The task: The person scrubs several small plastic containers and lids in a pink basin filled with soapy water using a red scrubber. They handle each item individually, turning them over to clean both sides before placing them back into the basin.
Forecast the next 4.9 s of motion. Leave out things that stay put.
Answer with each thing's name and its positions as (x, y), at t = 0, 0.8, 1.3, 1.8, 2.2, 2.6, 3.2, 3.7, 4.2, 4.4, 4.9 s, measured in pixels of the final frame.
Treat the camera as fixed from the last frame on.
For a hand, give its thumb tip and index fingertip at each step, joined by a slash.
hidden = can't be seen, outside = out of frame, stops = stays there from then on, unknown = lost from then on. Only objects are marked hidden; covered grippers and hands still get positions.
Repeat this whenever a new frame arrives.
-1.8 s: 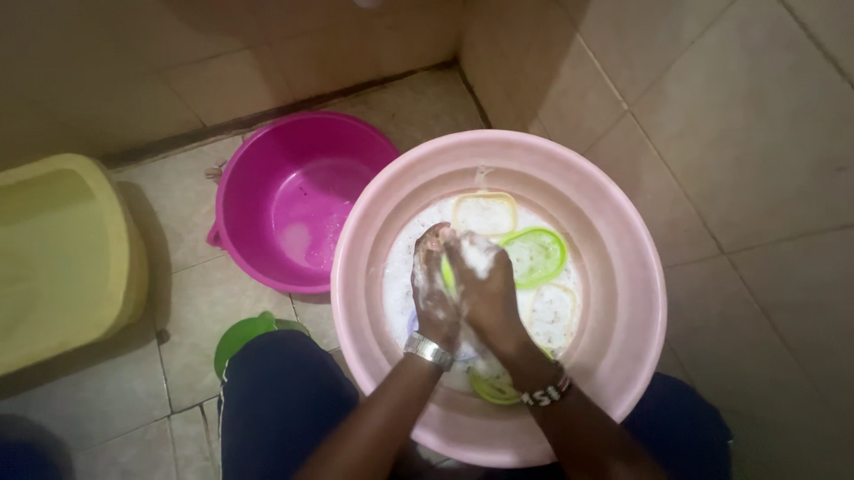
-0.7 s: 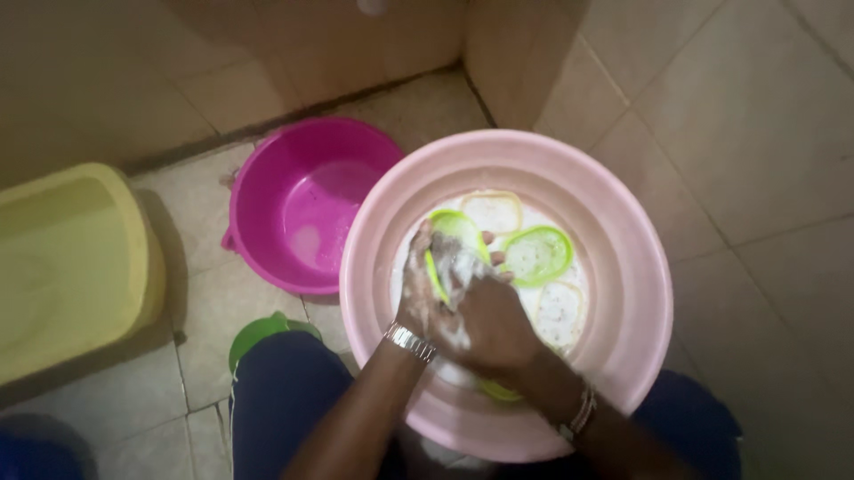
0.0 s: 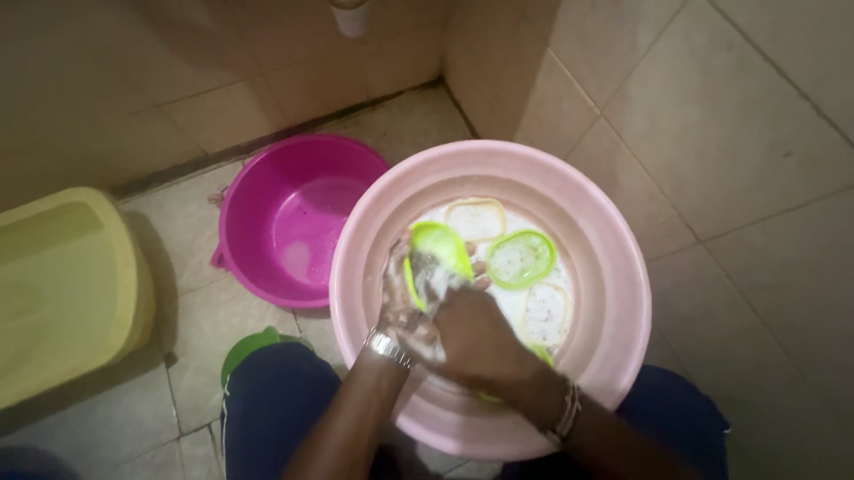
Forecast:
lime green oval soap dish: (438, 259) (443, 267) (447, 265) (455, 267) (466, 285) (440, 251) (476, 270) (475, 254) (471, 278) (473, 284) (469, 285)
red scrubber with soap piece: (435, 276) (456, 290) (460, 284) (490, 225) (473, 220) (434, 275) (431, 267) (429, 260) (489, 235) (494, 236) (506, 239)
left hand: (404, 236)/(456, 237) (409, 235)/(444, 219) (416, 242)/(452, 226) (423, 243)/(444, 220) (438, 244)/(465, 226) (404, 232)/(446, 219) (429, 245)/(452, 235) (427, 259)/(451, 248) (437, 287)/(434, 248) (428, 285)/(449, 253) (432, 291)/(427, 249)
right hand: (406, 339)/(442, 332) (455, 300)/(436, 274) (432, 287)/(441, 277) (471, 236)/(477, 221) (461, 239)/(473, 225) (435, 293)/(431, 265) (523, 251)/(514, 220) (418, 301)/(423, 268) (495, 231)/(506, 209) (492, 241)/(500, 232) (502, 260)/(503, 231)

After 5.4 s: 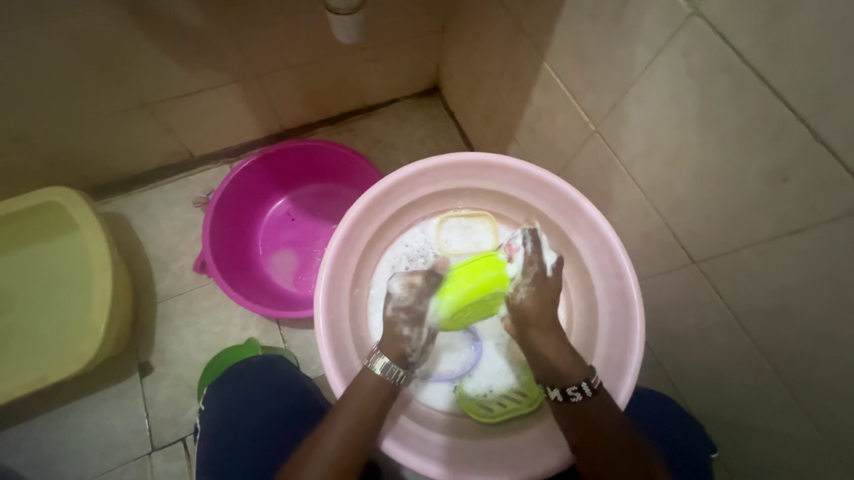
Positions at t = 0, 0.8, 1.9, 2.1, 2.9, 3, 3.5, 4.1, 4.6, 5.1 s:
lime green oval soap dish: (471, 289) (464, 248) (471, 269) (454, 279) (456, 314) (452, 305) (455, 299) (433, 261) (432, 267) (433, 273)
red scrubber with soap piece: (512, 251) hidden (507, 238) (468, 247) (462, 257) (463, 258) (463, 281) (419, 291) (418, 306) (454, 230)
left hand: (447, 296)/(447, 272) (446, 277)/(444, 251) (458, 274)/(440, 243) (465, 271)/(462, 234) (436, 257)/(473, 242) (438, 249)/(476, 234) (437, 248)/(471, 234) (391, 236)/(441, 228) (390, 231)/(454, 227) (413, 242)/(457, 228)
right hand: (521, 272)/(527, 229) (443, 314)/(455, 267) (507, 273)/(533, 231) (477, 284)/(477, 251) (440, 297)/(445, 277) (444, 297)/(449, 275) (454, 300)/(454, 278) (442, 377)/(454, 349) (413, 371)/(419, 297) (396, 383)/(452, 300)

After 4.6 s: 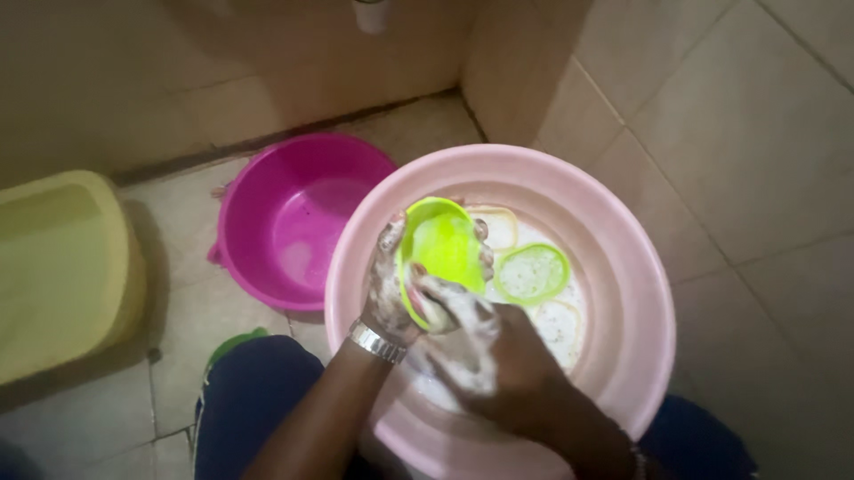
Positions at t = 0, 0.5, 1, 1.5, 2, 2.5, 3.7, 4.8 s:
lime green oval soap dish: (442, 253) (443, 261) (454, 245) (470, 290) (441, 254) (488, 259) (480, 254) (482, 222)
red scrubber with soap piece: (426, 291) (466, 218) (453, 310) (485, 261) (470, 302) (562, 242) (547, 241) (449, 306)
left hand: (400, 215)/(466, 212) (423, 228)/(469, 217) (412, 207)/(482, 210) (447, 231)/(483, 244) (407, 209)/(463, 212) (488, 274)/(485, 239) (452, 274)/(461, 243) (478, 283)/(479, 246)
right hand: (418, 356)/(427, 282) (400, 370)/(461, 290) (441, 325)/(438, 289) (478, 270)/(487, 233) (454, 318)/(456, 287) (542, 248)/(550, 224) (527, 247)/(548, 227) (453, 308)/(439, 265)

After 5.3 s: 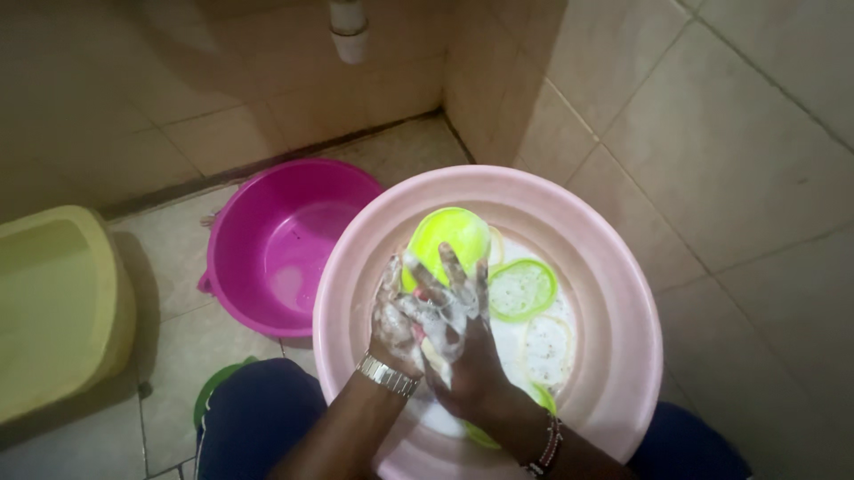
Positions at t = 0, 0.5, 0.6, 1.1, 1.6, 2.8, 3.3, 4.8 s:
lime green oval soap dish: (446, 249) (451, 293) (448, 304) (440, 344) (415, 304) (390, 322) (430, 270) (427, 269)
lavender slotted soap dish: (438, 374) (438, 374) (438, 374) (438, 374) (438, 374) (438, 374) (452, 374) (430, 311)
red scrubber with soap piece: (424, 327) (513, 259) (501, 274) (482, 313) (452, 290) (434, 317) (476, 271) (484, 317)
left hand: (417, 282)/(435, 265) (404, 285)/(411, 263) (405, 287)/(404, 277) (407, 325)/(408, 318) (420, 365)/(418, 363) (442, 401)/(435, 396) (446, 368)/(435, 363) (430, 311)/(431, 302)
right hand: (437, 324)/(442, 275) (503, 271)/(491, 252) (487, 295)/(484, 272) (460, 337)/(451, 319) (444, 305)/(458, 283) (436, 332)/(429, 323) (464, 287)/(465, 266) (480, 337)/(494, 325)

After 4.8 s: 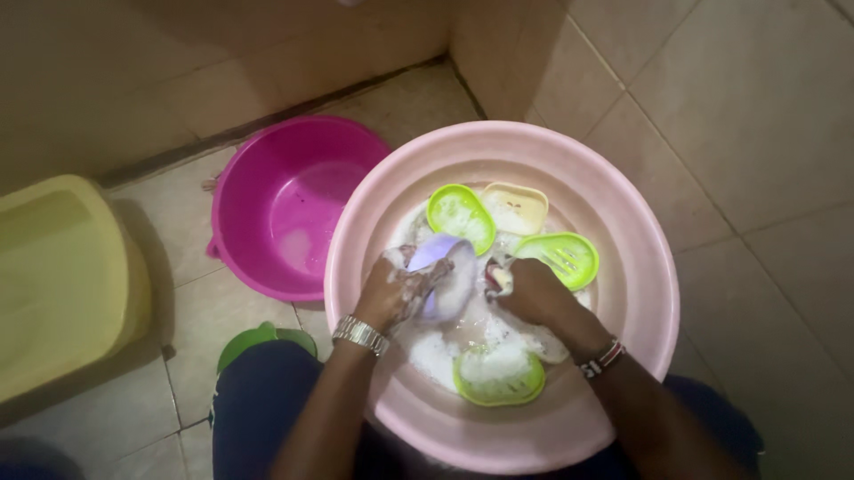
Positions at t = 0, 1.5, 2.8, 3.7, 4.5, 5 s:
lavender slotted soap dish: (442, 277) (421, 298) (409, 315) (424, 331) (430, 315) (439, 318)
red scrubber with soap piece: (496, 277) (421, 313) (490, 295) (491, 342) (467, 334) (480, 323)
left hand: (441, 274)/(442, 265) (424, 333)/(427, 314) (401, 343)/(396, 324) (422, 383)/(413, 348) (438, 361)/(439, 335) (432, 359)/(420, 332)
right hand: (493, 298)/(508, 285) (440, 333)/(442, 292) (499, 281)/(495, 269) (505, 340)/(494, 329) (483, 357)/(460, 339) (489, 342)/(469, 322)

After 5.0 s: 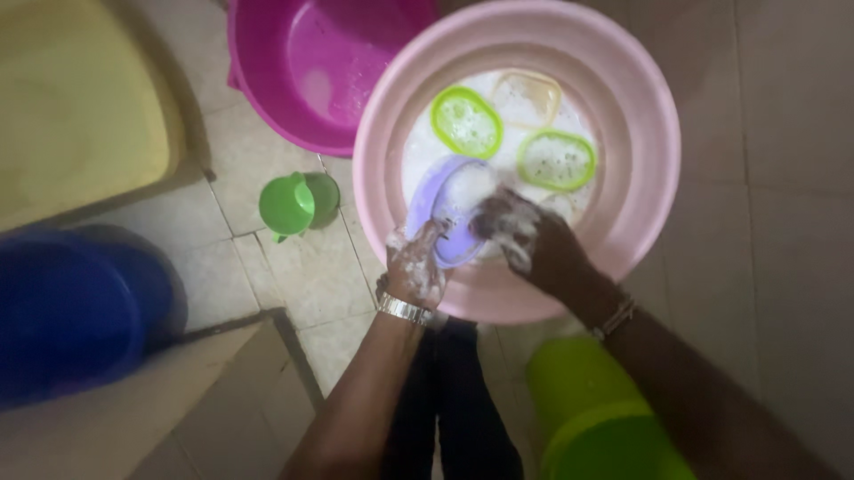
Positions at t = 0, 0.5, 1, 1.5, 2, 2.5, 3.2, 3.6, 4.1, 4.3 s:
lavender slotted soap dish: (452, 211) (454, 220) (459, 226) (465, 232) (445, 221) (452, 199) (468, 205) (464, 214) stops
red scrubber with soap piece: (488, 217) (491, 218) (474, 214) (516, 179) (460, 186) (480, 166) (494, 181) (492, 204) (481, 209) (439, 263)
left hand: (436, 236)/(427, 209) (426, 223)/(432, 222) (429, 227)/(442, 206) (437, 227)/(443, 211) (429, 243)/(420, 211) (430, 200)/(440, 181) (445, 203)/(464, 176) (432, 208)/(454, 194) (420, 201)/(432, 191) (429, 203)/(438, 199)
right hand: (494, 236)/(479, 215) (488, 242)/(482, 226) (482, 236)/(469, 219) (502, 201)/(503, 179) (478, 210)/(489, 174) (474, 188)/(483, 157) (479, 209)/(498, 183) (478, 227)/(501, 198) (481, 237)/(485, 216) (450, 276)/(450, 244)

